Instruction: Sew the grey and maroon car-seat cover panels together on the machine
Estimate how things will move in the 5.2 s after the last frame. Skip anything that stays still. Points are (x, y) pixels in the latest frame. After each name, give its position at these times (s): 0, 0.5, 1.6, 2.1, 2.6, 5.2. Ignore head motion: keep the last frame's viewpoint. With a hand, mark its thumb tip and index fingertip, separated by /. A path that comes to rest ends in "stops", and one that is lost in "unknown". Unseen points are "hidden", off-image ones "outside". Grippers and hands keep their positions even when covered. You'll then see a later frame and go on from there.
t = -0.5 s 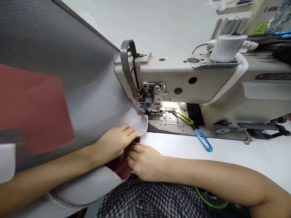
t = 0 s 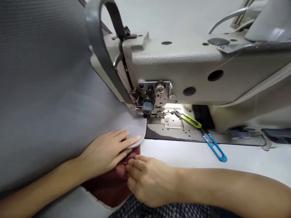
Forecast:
grey and maroon car-seat cover: (59, 118) (77, 114) (76, 112) (67, 111) (63, 111) (50, 139)
right hand: (130, 188)/(131, 179) (134, 181)/(135, 174) (139, 150)/(137, 146) (141, 144)/(137, 138) (141, 146)/(137, 138) unknown

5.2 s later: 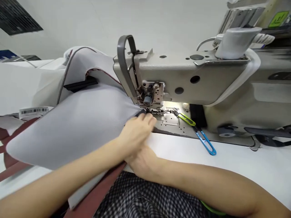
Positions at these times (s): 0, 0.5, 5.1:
grey and maroon car-seat cover: (80, 118) (91, 116) (96, 113)
left hand: (147, 135)/(150, 130) (135, 125)/(140, 125) (135, 125)/(145, 123)

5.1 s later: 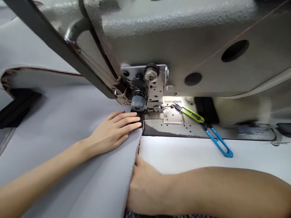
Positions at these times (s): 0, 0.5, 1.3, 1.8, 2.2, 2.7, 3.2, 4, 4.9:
grey and maroon car-seat cover: (64, 124) (66, 120) (64, 111) (53, 107) (50, 108) (53, 111) (56, 110) (57, 102) (38, 108)
left hand: (128, 130)/(141, 126) (127, 131)/(140, 130) (128, 123)/(140, 124) (129, 129)/(139, 124) (130, 131)/(141, 125) (128, 130)/(140, 127) (129, 128)/(140, 125) (130, 119)/(141, 116) (130, 182)/(137, 171)
right hand: (118, 191)/(117, 191) (121, 191)/(117, 191) (124, 176)/(123, 177) (136, 167)/(136, 159) (146, 160)/(137, 151) (165, 112)/(163, 112) (168, 112)/(163, 115) (169, 112)/(163, 114) (166, 125)/(156, 124)

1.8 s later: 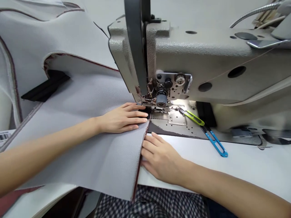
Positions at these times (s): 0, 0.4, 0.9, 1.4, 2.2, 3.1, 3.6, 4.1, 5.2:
grey and maroon car-seat cover: (77, 97) (74, 97) (73, 100) (76, 100) (77, 93) (66, 96) (64, 102) (74, 94) (78, 90)
left hand: (137, 126)/(146, 122) (138, 127)/(148, 123) (136, 126)/(147, 124) (136, 124)/(147, 122) (138, 117)/(148, 115) (137, 173)/(144, 163) (117, 165)/(130, 157) (138, 146)/(145, 136) (143, 122)/(150, 117)
right hand: (142, 160)/(141, 153) (152, 154)/(143, 146) (172, 113)/(168, 113) (174, 113)/(169, 116) (175, 113)/(169, 115) (171, 124)/(162, 123) (134, 166)/(132, 152) (127, 176)/(124, 169) (131, 165)/(126, 157)

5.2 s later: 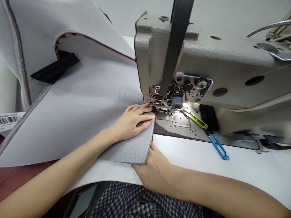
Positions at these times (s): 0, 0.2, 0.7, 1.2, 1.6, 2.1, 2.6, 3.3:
grey and maroon car-seat cover: (84, 85) (84, 81) (87, 83) (86, 82) (86, 75) (85, 71) (82, 66) (72, 61)
left hand: (148, 123)/(155, 118) (149, 119)/(155, 116) (129, 148)/(148, 144) (138, 154)/(148, 149) (139, 144)/(149, 142) (138, 127)/(149, 130) (135, 115)/(150, 117) (135, 116)/(150, 119)
right hand: (135, 166)/(129, 158) (135, 161)/(130, 154) (124, 169)/(126, 154) (105, 183)/(122, 152) (106, 170)/(124, 142) (109, 151)/(127, 130) (113, 135)/(128, 121) (117, 133)/(128, 120)

